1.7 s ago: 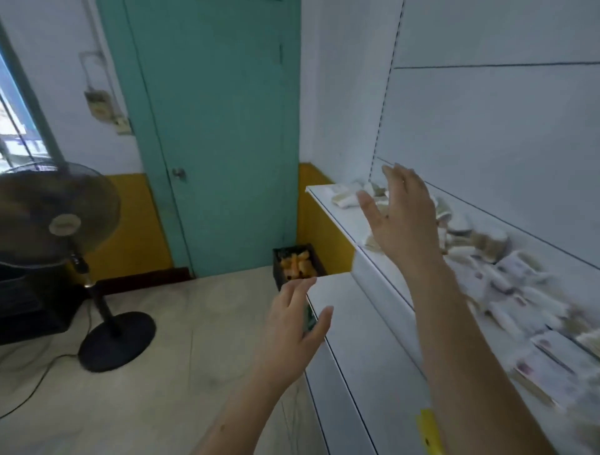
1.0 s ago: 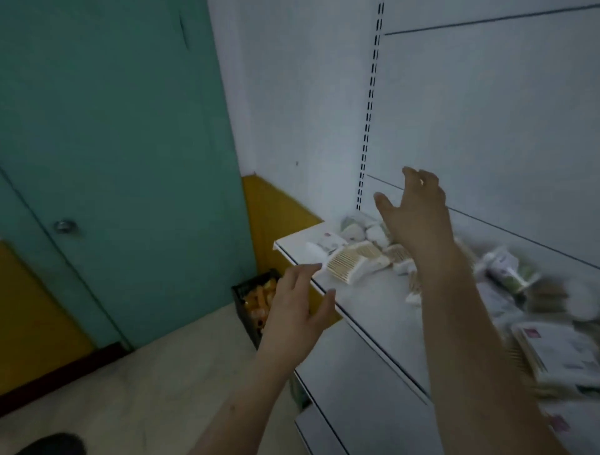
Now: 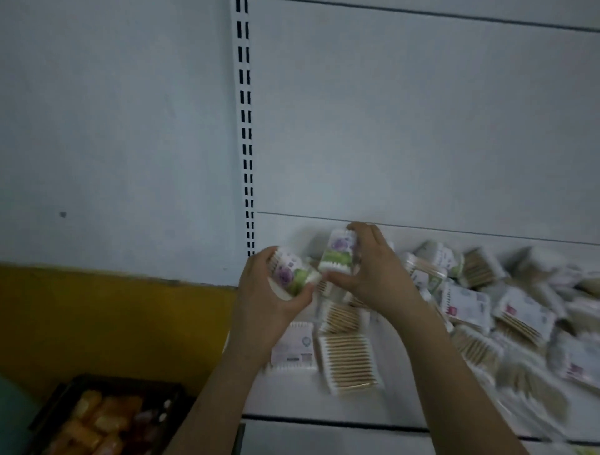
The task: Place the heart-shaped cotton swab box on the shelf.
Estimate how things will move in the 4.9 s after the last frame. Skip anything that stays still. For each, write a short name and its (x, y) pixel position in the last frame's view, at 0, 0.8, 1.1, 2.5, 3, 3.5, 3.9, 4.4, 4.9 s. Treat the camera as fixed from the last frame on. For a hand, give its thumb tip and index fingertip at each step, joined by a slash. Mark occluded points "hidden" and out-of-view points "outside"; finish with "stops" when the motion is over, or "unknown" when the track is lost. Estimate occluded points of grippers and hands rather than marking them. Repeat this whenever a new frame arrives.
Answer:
heart-shaped cotton swab box: (292, 272) outside outside outside outside outside outside outside hidden
heart-shaped cotton swab box: (338, 251) outside hidden hidden outside outside outside outside hidden
left hand: (313, 286)/(282, 248) outside unknown
right hand: (324, 275)/(345, 227) outside unknown

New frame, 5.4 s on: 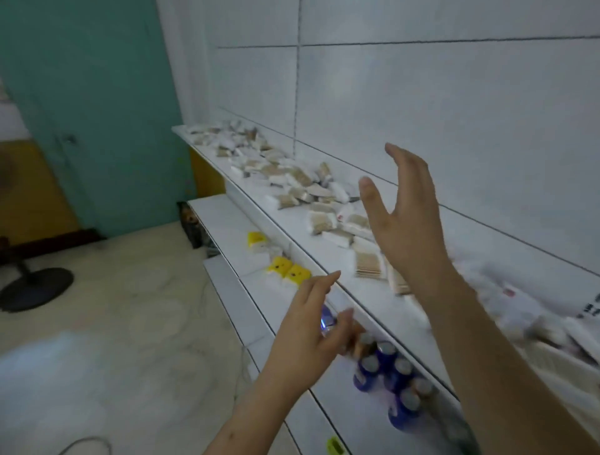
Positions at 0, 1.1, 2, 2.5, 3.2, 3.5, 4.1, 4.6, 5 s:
heart-shaped cotton swab box: hidden hidden hidden (211, 112) (222, 119) (215, 101) (174, 127) (138, 183) (193, 208)
heart-shaped cotton swab box: hidden hidden hidden (219, 122) (216, 120) (200, 108) (147, 142) (94, 202) (126, 236)
left hand: (350, 306)/(342, 271) (168, 154)/(160, 149) (158, 122)/(161, 120) (201, 117)/(204, 113) (222, 114)/(226, 122) (214, 97)/(216, 101) (162, 117)/(176, 127) (123, 166)/(143, 186) (184, 189)/(198, 205)
right hand: (365, 178)/(385, 149) (159, 103)/(173, 97) (177, 98)/(191, 95) (216, 123)/(225, 124) (215, 123)/(219, 120) (198, 108)/(204, 108) (138, 141)/(149, 143) (79, 203)/(94, 207) (108, 236)/(128, 244)

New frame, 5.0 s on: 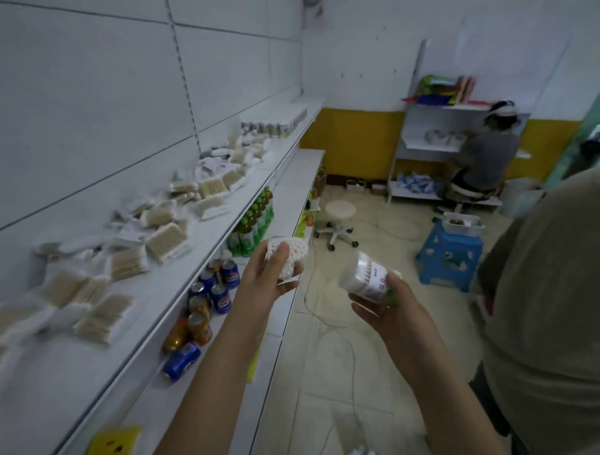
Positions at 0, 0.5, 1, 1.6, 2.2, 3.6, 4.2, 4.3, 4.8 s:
heart-shaped cotton swab box: (286, 257) (308, 192) (325, 139) (325, 117) (325, 93) (288, 98) (286, 95) (288, 93) (306, 82)
heart-shaped cotton swab box: (368, 279) (355, 200) (357, 143) (344, 113) (338, 94) (294, 100) stops
left hand: (285, 248)/(286, 240) (304, 183)/(307, 181) (324, 129)/(323, 136) (319, 106)/(329, 113) (326, 91)/(321, 91) (283, 105)/(282, 102) (277, 101)/(275, 104) (278, 97)/(276, 100) (283, 74)/(275, 75)
right hand: (387, 277)/(368, 275) (365, 200)/(355, 202) (362, 147)/(359, 145) (347, 115)/(343, 119) (338, 99)/(334, 100) (292, 110)/(289, 110) (287, 111)/(282, 112) (289, 112)/(283, 106) (304, 83)/(295, 80)

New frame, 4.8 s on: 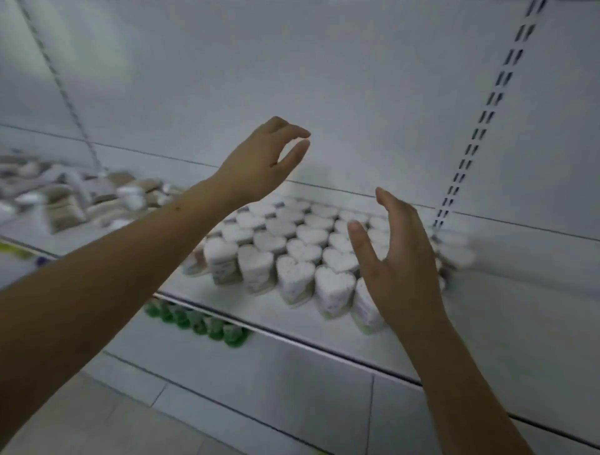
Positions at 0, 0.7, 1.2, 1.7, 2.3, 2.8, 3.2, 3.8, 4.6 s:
left hand: (304, 142)/(308, 135) outside outside outside outside outside outside outside outside
right hand: (357, 220)/(377, 190) outside outside outside outside outside outside outside outside

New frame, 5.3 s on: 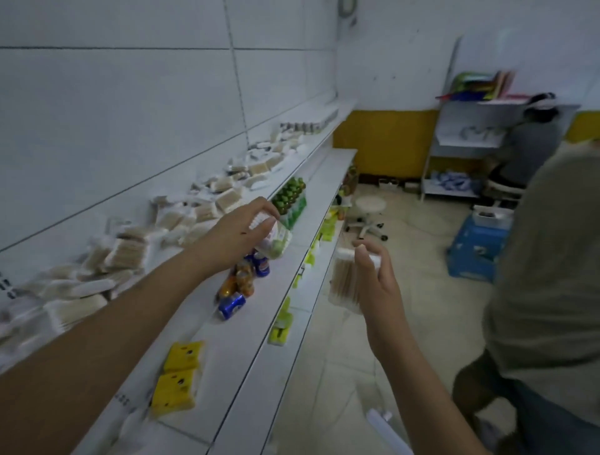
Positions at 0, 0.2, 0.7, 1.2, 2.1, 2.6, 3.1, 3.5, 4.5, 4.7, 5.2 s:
heart-shaped cotton swab box: (271, 235) (304, 199) (312, 127) (341, 109) (346, 85) (338, 92) (332, 100) (326, 99) (324, 100) (325, 100) (329, 101)
heart-shaped cotton swab box: (352, 279) (362, 245) (346, 165) (368, 136) (366, 104) (353, 102) (335, 109) (333, 106) stops
left hand: (275, 217)/(279, 219) (318, 207)/(310, 191) (318, 134)/(314, 117) (347, 113)/(343, 97) (347, 87)/(344, 79) (338, 96)/(336, 90) (333, 107)/(328, 104) (319, 102)/(318, 102) (318, 106)/(318, 106) (323, 106)/(317, 105) (319, 96)/(313, 95)
right hand: (358, 244)/(351, 244) (373, 217)/(362, 217) (352, 144)/(343, 153) (376, 120)/(368, 128) (367, 99)/(366, 98) (352, 98)/(351, 96) (336, 109)/(333, 104) (334, 106)/(328, 104) (333, 109)/(329, 105) (333, 105)/(327, 110) (336, 103)/(332, 94)

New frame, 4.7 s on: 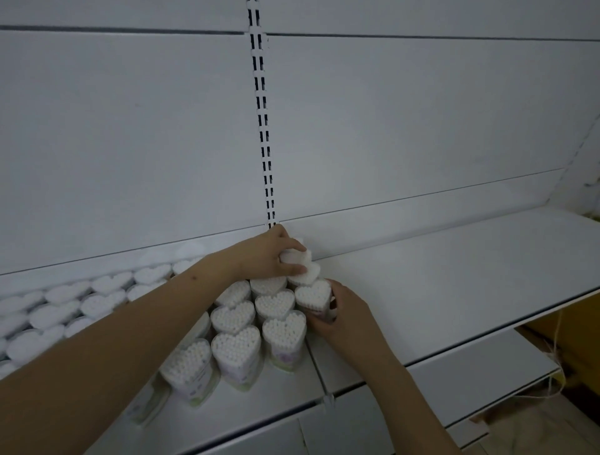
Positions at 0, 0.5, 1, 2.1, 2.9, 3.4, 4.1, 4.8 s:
heart-shaped cotton swab box: (297, 260) (305, 275) hidden hidden hidden hidden hidden hidden
left hand: (304, 268)/(305, 249) (272, 236)/(273, 218) outside unknown
right hand: (296, 308)/(311, 291) (337, 298)/(357, 248) outside unknown

